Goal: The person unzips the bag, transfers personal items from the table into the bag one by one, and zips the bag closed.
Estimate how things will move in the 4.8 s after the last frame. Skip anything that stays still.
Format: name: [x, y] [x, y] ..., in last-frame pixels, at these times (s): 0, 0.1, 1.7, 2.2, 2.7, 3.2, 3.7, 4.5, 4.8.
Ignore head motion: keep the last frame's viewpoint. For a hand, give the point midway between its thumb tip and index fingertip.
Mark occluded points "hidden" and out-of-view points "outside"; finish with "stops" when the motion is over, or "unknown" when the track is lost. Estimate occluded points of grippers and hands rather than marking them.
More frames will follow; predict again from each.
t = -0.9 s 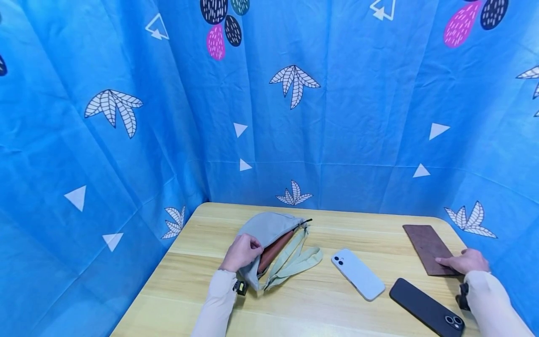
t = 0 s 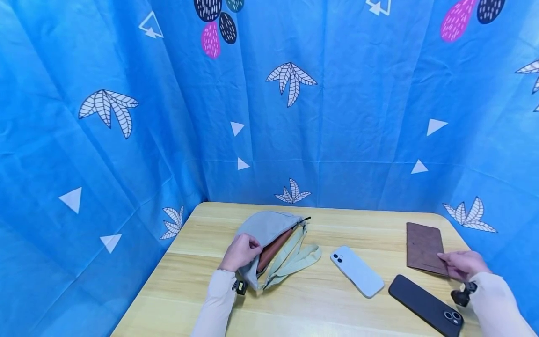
brown leather wallet: [426, 249] [426, 249] hidden [412, 248] [405, 247] [397, 246] [386, 244] [370, 241] [361, 241]

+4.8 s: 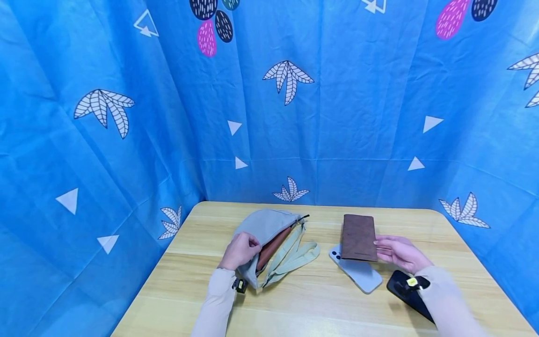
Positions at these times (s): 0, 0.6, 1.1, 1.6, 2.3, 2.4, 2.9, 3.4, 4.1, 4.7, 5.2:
brown leather wallet: [359, 238] [340, 240] [327, 242] [316, 245] [306, 252] [304, 253] [299, 254] [293, 253] [283, 249] [277, 247] [274, 246]
right hand: [373, 242] [351, 242] [337, 244] [326, 247] [316, 253] [315, 254] [310, 255] [303, 254] [294, 252] [283, 251] [276, 249]

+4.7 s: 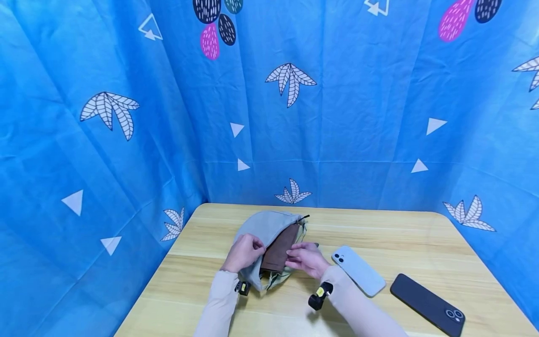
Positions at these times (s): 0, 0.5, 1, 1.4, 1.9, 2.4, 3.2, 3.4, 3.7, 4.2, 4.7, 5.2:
right hand: [285, 253] [278, 251] [274, 249] [272, 248] [270, 248] [268, 247] [290, 238] [303, 235] [321, 231] [346, 238] [353, 255] [352, 263]

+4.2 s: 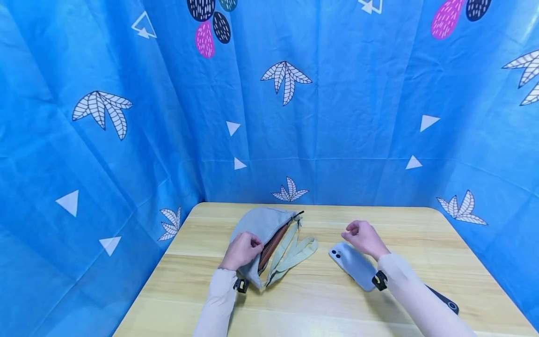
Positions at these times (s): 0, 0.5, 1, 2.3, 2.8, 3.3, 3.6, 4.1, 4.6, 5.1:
right hand: [342, 234] [350, 251] [349, 259] [349, 266] [350, 266] [356, 261] [359, 264] [356, 266] [353, 263] [352, 262]

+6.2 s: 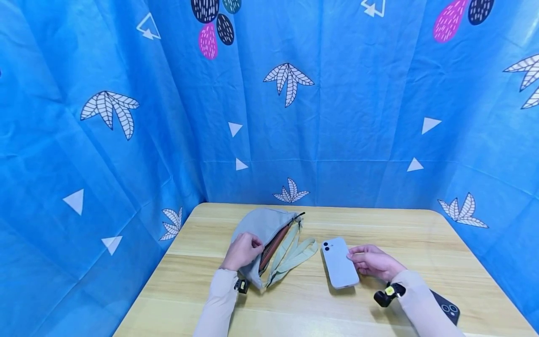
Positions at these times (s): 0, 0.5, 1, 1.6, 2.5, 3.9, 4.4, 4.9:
light blue phone: [339, 263] [335, 260] [329, 259] [323, 257] [312, 253] [295, 252] [290, 250] [286, 248]
right hand: [343, 258] [340, 256] [334, 255] [329, 253] [317, 249] [301, 249] [296, 247] [292, 246]

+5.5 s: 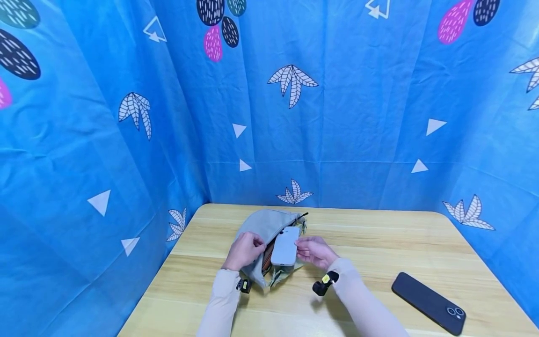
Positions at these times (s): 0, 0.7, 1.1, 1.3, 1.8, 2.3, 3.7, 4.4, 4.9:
light blue phone: [285, 246] [281, 244] [279, 244] [277, 243] [275, 242] [273, 241] hidden hidden hidden
right hand: [292, 244] [287, 244] [283, 243] [281, 242] [277, 241] [275, 241] [269, 239] [282, 232] [313, 235]

